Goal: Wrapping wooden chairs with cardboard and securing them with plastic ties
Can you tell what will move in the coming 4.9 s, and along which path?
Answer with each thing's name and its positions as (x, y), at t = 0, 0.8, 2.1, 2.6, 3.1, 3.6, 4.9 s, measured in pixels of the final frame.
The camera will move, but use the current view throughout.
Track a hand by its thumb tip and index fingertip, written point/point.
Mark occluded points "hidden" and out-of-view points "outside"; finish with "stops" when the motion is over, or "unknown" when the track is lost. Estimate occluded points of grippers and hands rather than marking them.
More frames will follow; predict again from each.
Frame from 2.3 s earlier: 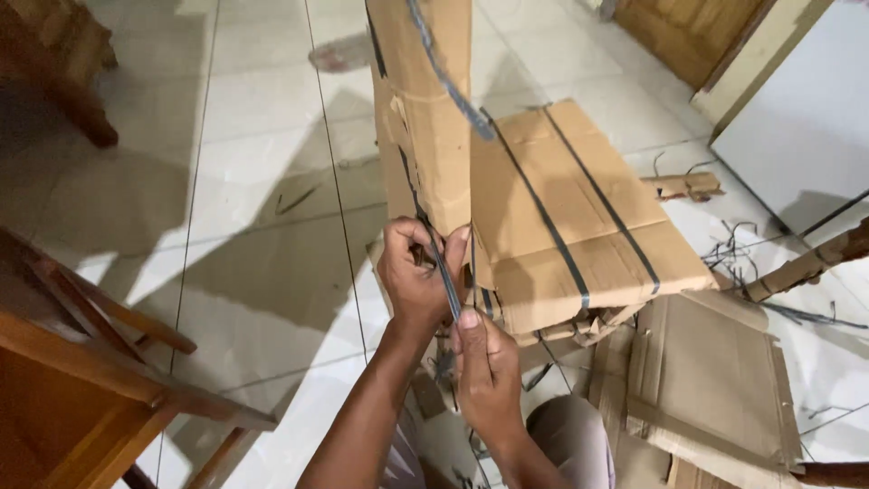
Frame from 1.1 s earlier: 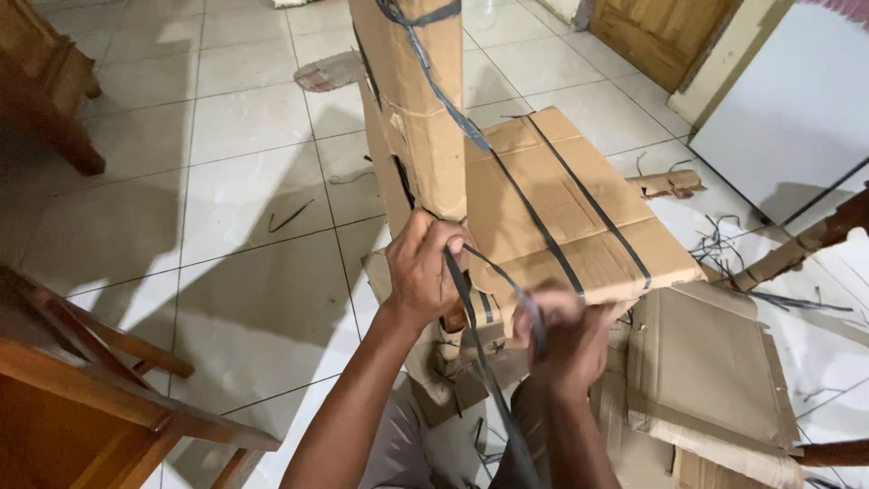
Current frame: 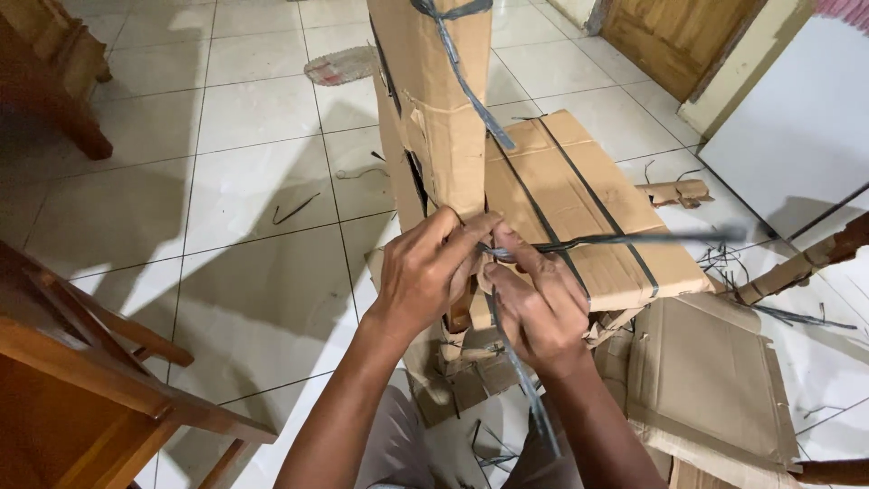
dark grey plastic tie: (489, 251) (484, 248) (473, 248) (460, 252) (462, 253) (454, 254) (442, 245)
left hand: (478, 235)/(491, 226) (474, 244)/(475, 239) (468, 245)/(479, 227) (478, 264)/(480, 238) (451, 250)/(462, 246) (446, 262)/(441, 249) (439, 264)/(429, 237)
right hand: (495, 275)/(484, 269) (507, 245)/(501, 246) (480, 436)/(482, 426) (482, 315)/(495, 277) (471, 257)/(469, 242) (471, 250)/(464, 253) (461, 262)/(450, 261)

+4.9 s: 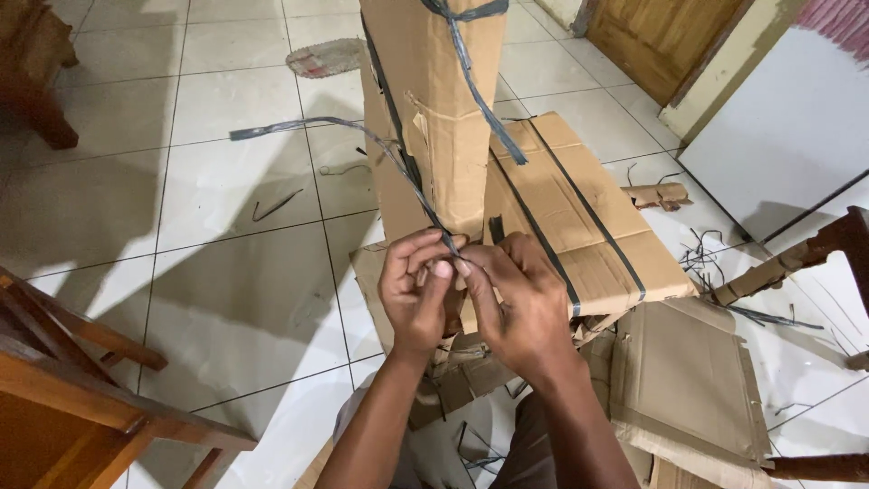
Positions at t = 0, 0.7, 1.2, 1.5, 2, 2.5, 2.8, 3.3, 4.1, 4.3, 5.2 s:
dark grey plastic tie: (448, 244) (463, 258) (469, 250) (461, 235) (467, 243) (458, 235) (462, 230) (474, 243) (484, 244) (487, 244) (493, 248)
left hand: (444, 264)/(433, 236) (434, 388)/(419, 407) (315, 261)/(342, 290) (381, 238)/(393, 252) (466, 261)/(458, 298) (440, 277)/(442, 309) (431, 282)/(444, 282) (490, 330)/(485, 318) (444, 264)/(440, 255) (474, 235)/(478, 233) (482, 239)/(474, 240)
right hand: (468, 263)/(457, 261) (475, 266)/(476, 267) (503, 238)/(504, 229) (507, 208)/(528, 198) (505, 157)/(520, 155) (503, 159)/(508, 154) (493, 229)/(488, 234) (470, 269)/(481, 243) (489, 245)/(487, 250) (498, 253)/(492, 251) (486, 258)/(477, 263)

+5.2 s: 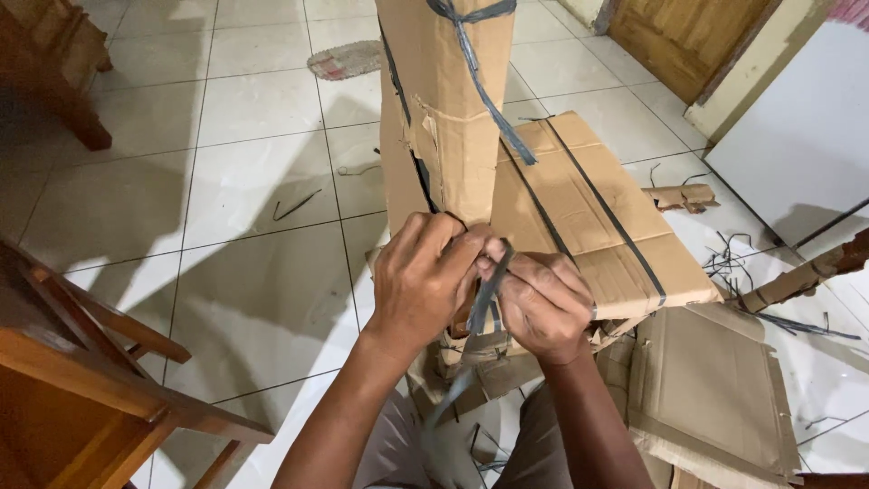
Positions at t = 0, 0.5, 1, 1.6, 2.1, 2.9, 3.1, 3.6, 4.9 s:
dark grey plastic tie: (496, 251) (492, 248) (494, 248) (489, 238) (483, 239) (475, 243) (472, 244) (477, 253) (476, 258)
left hand: (484, 243)/(477, 243) (475, 244)/(479, 241) (473, 242)/(478, 238) (475, 245)/(482, 241) (463, 245)/(473, 245) (464, 248)/(468, 251) (460, 249)/(460, 253) (447, 250)/(448, 250) (443, 292)/(408, 239)
right hand: (488, 262)/(479, 266) (505, 244)/(494, 237) (508, 253)/(505, 258) (505, 238)/(503, 238) (489, 251)/(484, 242) (490, 247)/(477, 257) (486, 248)/(475, 256) (508, 253)/(497, 253) (486, 328)/(478, 329)

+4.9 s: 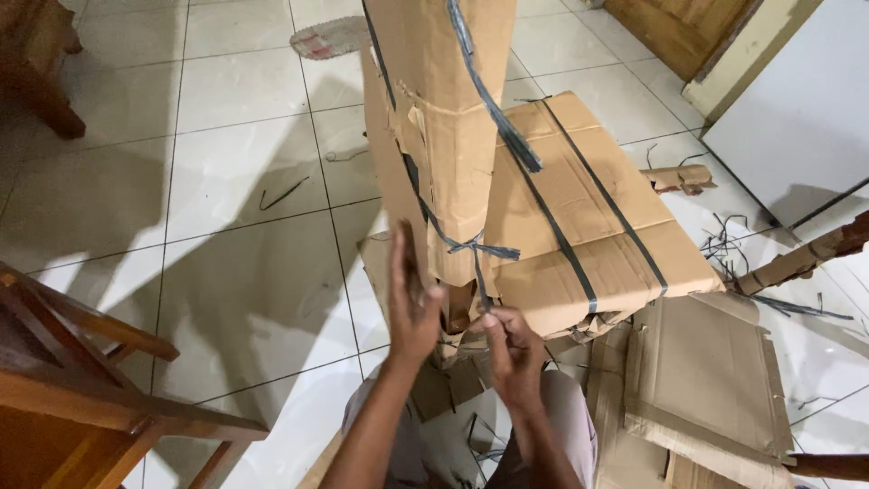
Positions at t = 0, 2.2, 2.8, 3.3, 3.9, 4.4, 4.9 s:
dark grey plastic tie: (474, 247) (401, 288) (401, 288) (401, 288) (401, 288) hidden hidden
left hand: (440, 289)/(402, 232) outside outside outside outside outside outside
right hand: (485, 322)/(476, 323) outside outside outside outside outside outside

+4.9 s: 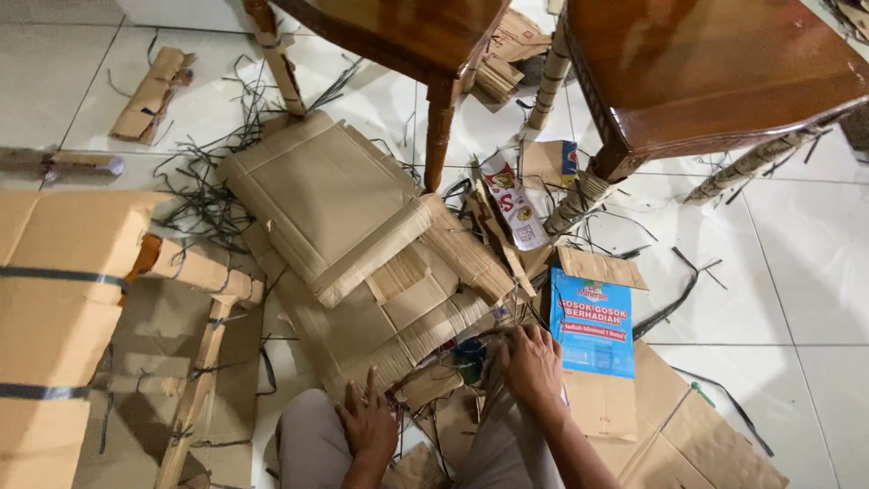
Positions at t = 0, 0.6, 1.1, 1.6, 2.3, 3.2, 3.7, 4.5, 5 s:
thin black plastic strip: hidden hidden (451, 192) (447, 198) (438, 235) (437, 342) (395, 382) hidden hidden
left hand: (392, 416)/(376, 393) (402, 413)/(389, 405) (433, 337)/(427, 323) (443, 349)/(438, 335) (440, 279)/(450, 285) (430, 398)/(426, 393) (377, 346)/(395, 350) (393, 360)/(396, 369) (367, 294)/(370, 286)
right hand: (499, 344)/(513, 334) (476, 313)/(489, 297) (458, 252)/(462, 240) (456, 230)/(447, 218) (442, 322)/(441, 315) (446, 348)/(442, 352) (444, 429)/(445, 432) (462, 383)/(455, 400) (458, 405)/(447, 422)

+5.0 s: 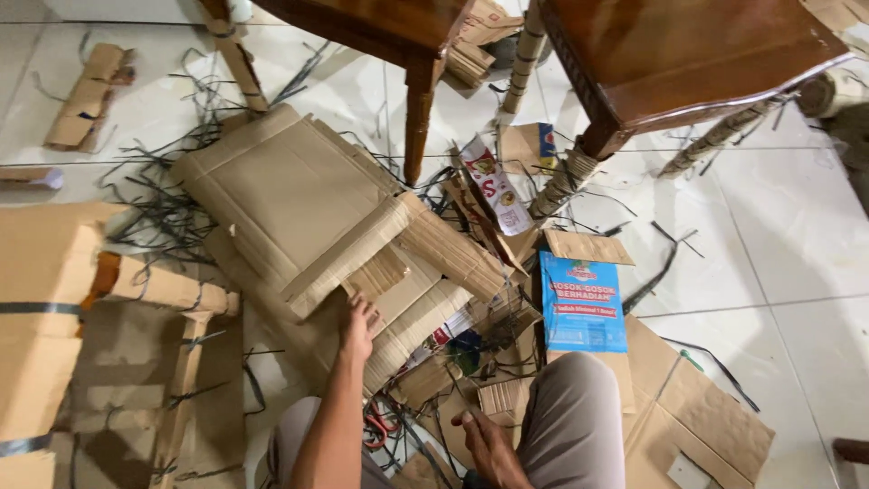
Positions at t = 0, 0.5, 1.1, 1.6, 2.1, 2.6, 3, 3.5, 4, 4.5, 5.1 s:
torn cardboard piece with green and blue print: (376, 277) (396, 325) (405, 358) (378, 398) (363, 396) (379, 395) (363, 407) (305, 485) (256, 409) outside outside
left hand: (360, 297)/(362, 289) (382, 380)/(393, 375) (384, 430)/(398, 427) (391, 409)/(379, 382) (304, 398)/(323, 380) (354, 434)/(373, 449) (343, 450)/(349, 453) outside outside outside outside
right hand: (466, 412)/(455, 430) (463, 403)/(451, 412) (457, 396)/(453, 395) (430, 453)/(437, 467) (482, 399)/(459, 408) (418, 432)/(439, 381) (398, 472)/(407, 423) outside/(345, 464) outside outside outside

